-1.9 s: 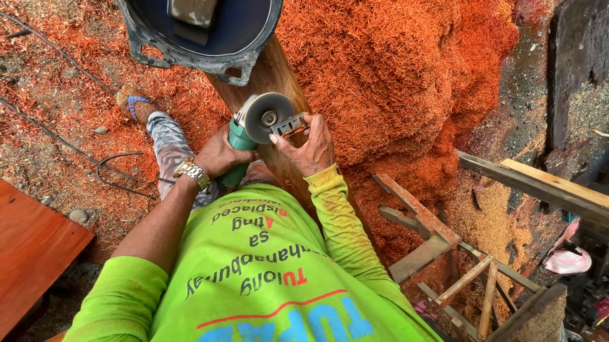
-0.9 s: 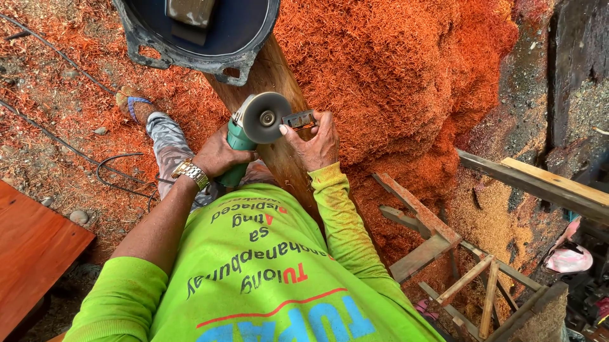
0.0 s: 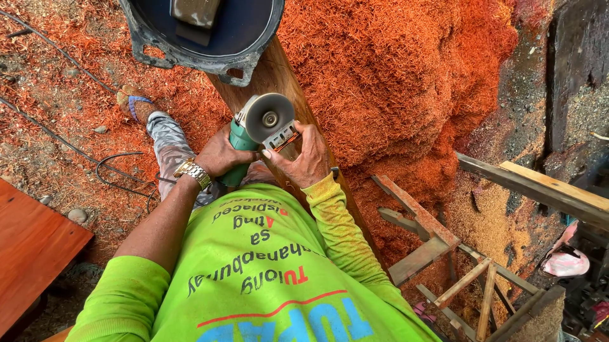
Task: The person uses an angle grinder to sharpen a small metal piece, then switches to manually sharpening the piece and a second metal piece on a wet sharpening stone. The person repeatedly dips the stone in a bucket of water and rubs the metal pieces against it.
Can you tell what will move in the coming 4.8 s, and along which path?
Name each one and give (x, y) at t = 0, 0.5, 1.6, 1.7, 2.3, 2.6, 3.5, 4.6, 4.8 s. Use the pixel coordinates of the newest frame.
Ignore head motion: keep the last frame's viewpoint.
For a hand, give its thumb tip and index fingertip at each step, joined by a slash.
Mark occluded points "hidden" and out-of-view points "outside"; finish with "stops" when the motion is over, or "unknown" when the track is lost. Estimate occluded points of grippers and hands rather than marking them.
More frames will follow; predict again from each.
small metal planer blade in holder: (282, 137) (284, 135) (297, 125) (298, 124) (305, 121) (308, 121) (281, 135) (289, 128) (292, 126)
right hand: (264, 152)/(293, 125) (267, 146)/(293, 124) (280, 134)/(309, 120) (281, 133)/(310, 119) (287, 130)/(319, 119) (291, 128)/(322, 118) (262, 147)/(294, 126) (273, 136)/(303, 121) (274, 136)/(305, 120)

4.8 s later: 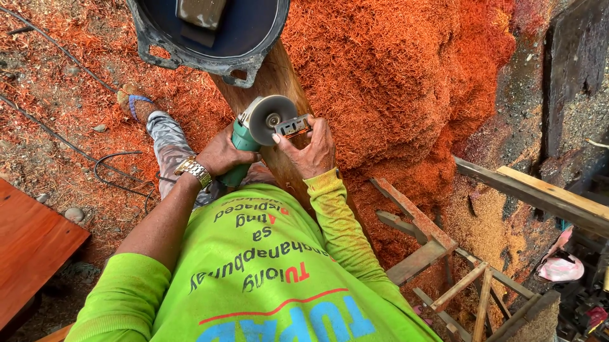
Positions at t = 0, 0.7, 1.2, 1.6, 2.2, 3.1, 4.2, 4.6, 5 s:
small metal planer blade in holder: (293, 125) (301, 122) (304, 120) (307, 121) (343, 148) (347, 152) (347, 145) stops
right hand: (275, 135)/(306, 121) (283, 130)/(313, 119) (287, 128)/(318, 118) (292, 127)/(322, 119) (368, 152)/(326, 140) (369, 153)/(336, 149) (366, 147)/(350, 142) (370, 147)/(354, 145) (372, 143)/(349, 142)

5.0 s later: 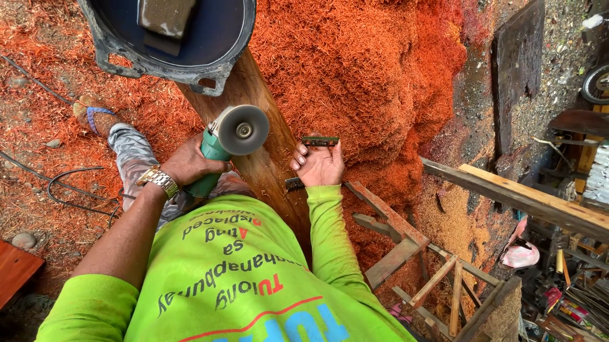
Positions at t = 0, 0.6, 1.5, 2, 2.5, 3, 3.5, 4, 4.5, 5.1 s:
green angle grinder: (220, 147) (229, 146) (96, 123) outside outside outside outside outside outside outside
small metal planer blade in holder: (320, 141) (329, 86) (234, 143) (170, 182) (246, 135) (252, 85) (233, 29) (230, 62) (219, 53) (279, 72)
dark rectangular sharpening stone: (162, 45) (162, 45) (162, 45) (162, 45) (162, 45) (162, 45) (162, 45) (162, 45) (189, 40) (265, 24)
left hand: (229, 169)/(222, 144) (238, 167)/(229, 144) (148, 141)/(136, 109) (27, 108)/(51, 103) outside outside outside outside outside outside
right hand: (342, 141)/(319, 140) (363, 86)/(321, 73) (262, 147)/(268, 146) (140, 198)/(142, 169) (239, 135)/(244, 122) (254, 83)/(257, 76) (228, 39)/(234, 29) (223, 60)/(230, 52) (202, 44)/(217, 44) (266, 48)/(282, 56)

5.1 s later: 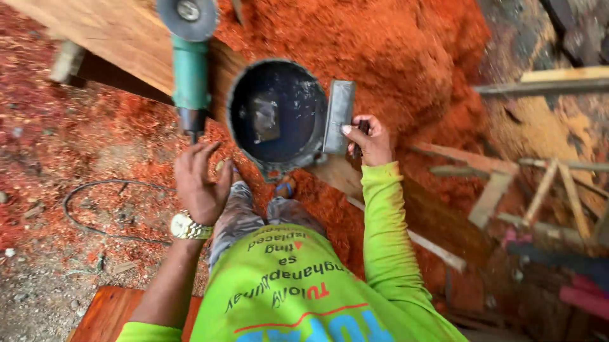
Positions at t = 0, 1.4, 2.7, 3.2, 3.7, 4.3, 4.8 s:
small metal planer blade in holder: (361, 136) (352, 165) (347, 177) (345, 178) (351, 169) (362, 141) (355, 165)
dark rectangular sharpening stone: (339, 118) (360, 171) (346, 158) stops
left hand: (229, 161)/(218, 143) (373, 161)/(379, 157) (320, 210)/(321, 205) (322, 209)/(320, 202) (323, 208)/(323, 202) stops
right hand: (344, 128)/(356, 121) (357, 163)/(362, 157) (348, 180)/(354, 161) (346, 183)/(353, 165) (352, 173)/(358, 155) (362, 145)/(370, 128) (356, 169)/(362, 150)

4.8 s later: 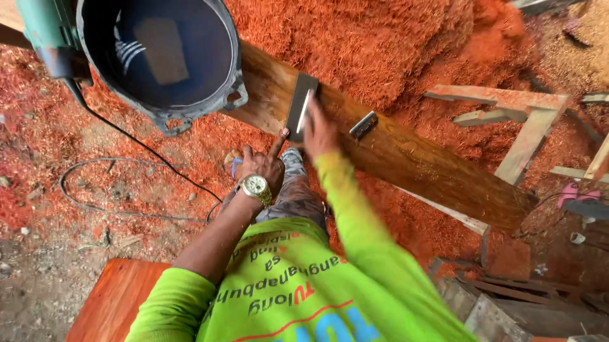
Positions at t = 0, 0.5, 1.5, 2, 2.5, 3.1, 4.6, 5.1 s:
small metal planer blade in holder: (304, 112) (296, 142) (311, 92) (310, 85) (297, 130) (304, 104) (300, 139) (303, 125)
left hand: (265, 173)/(273, 164) (265, 172)/(271, 166) (262, 172)/(269, 165) (272, 168)/(269, 169) (264, 167)/(272, 158) (261, 174)/(275, 158) (213, 58)/(217, 61) (287, 74)/(284, 82)
right hand: (306, 118)/(310, 92) (294, 154)/(298, 137) (311, 99)/(315, 78) (314, 94)/(321, 61) (297, 140)/(299, 120) (304, 108)/(310, 82) (301, 148)/(302, 125) (304, 132)/(307, 110)

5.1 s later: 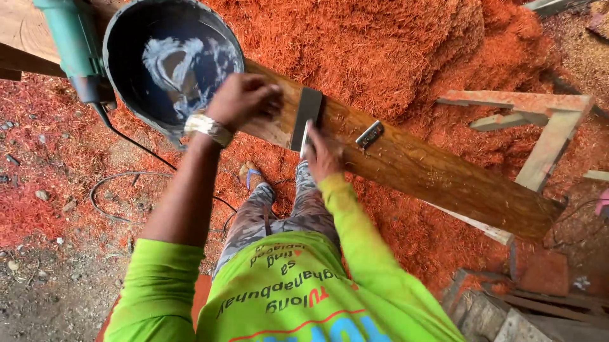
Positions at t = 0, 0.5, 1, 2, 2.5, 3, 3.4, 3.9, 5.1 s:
small metal planer blade in holder: (306, 139) (319, 96) (308, 113) (300, 156) (306, 124) (317, 101) (318, 103) (315, 106) (319, 101)
left hand: (282, 93)/(280, 100) (306, 144)/(293, 138) (267, 183)/(281, 170) (273, 185)/(276, 173) (267, 184)/(275, 173) (266, 188)/(278, 174) (266, 188)/(280, 176) (265, 186)/(279, 176) (272, 194)/(279, 181)
right hand: (308, 145)/(310, 123) (317, 105)/(324, 81) (307, 119)/(312, 96) (300, 164)/(304, 143) (306, 131)/(308, 109) (316, 109)/(320, 82) (315, 109)/(319, 89) (317, 112)/(318, 95) (320, 109)/(325, 83)

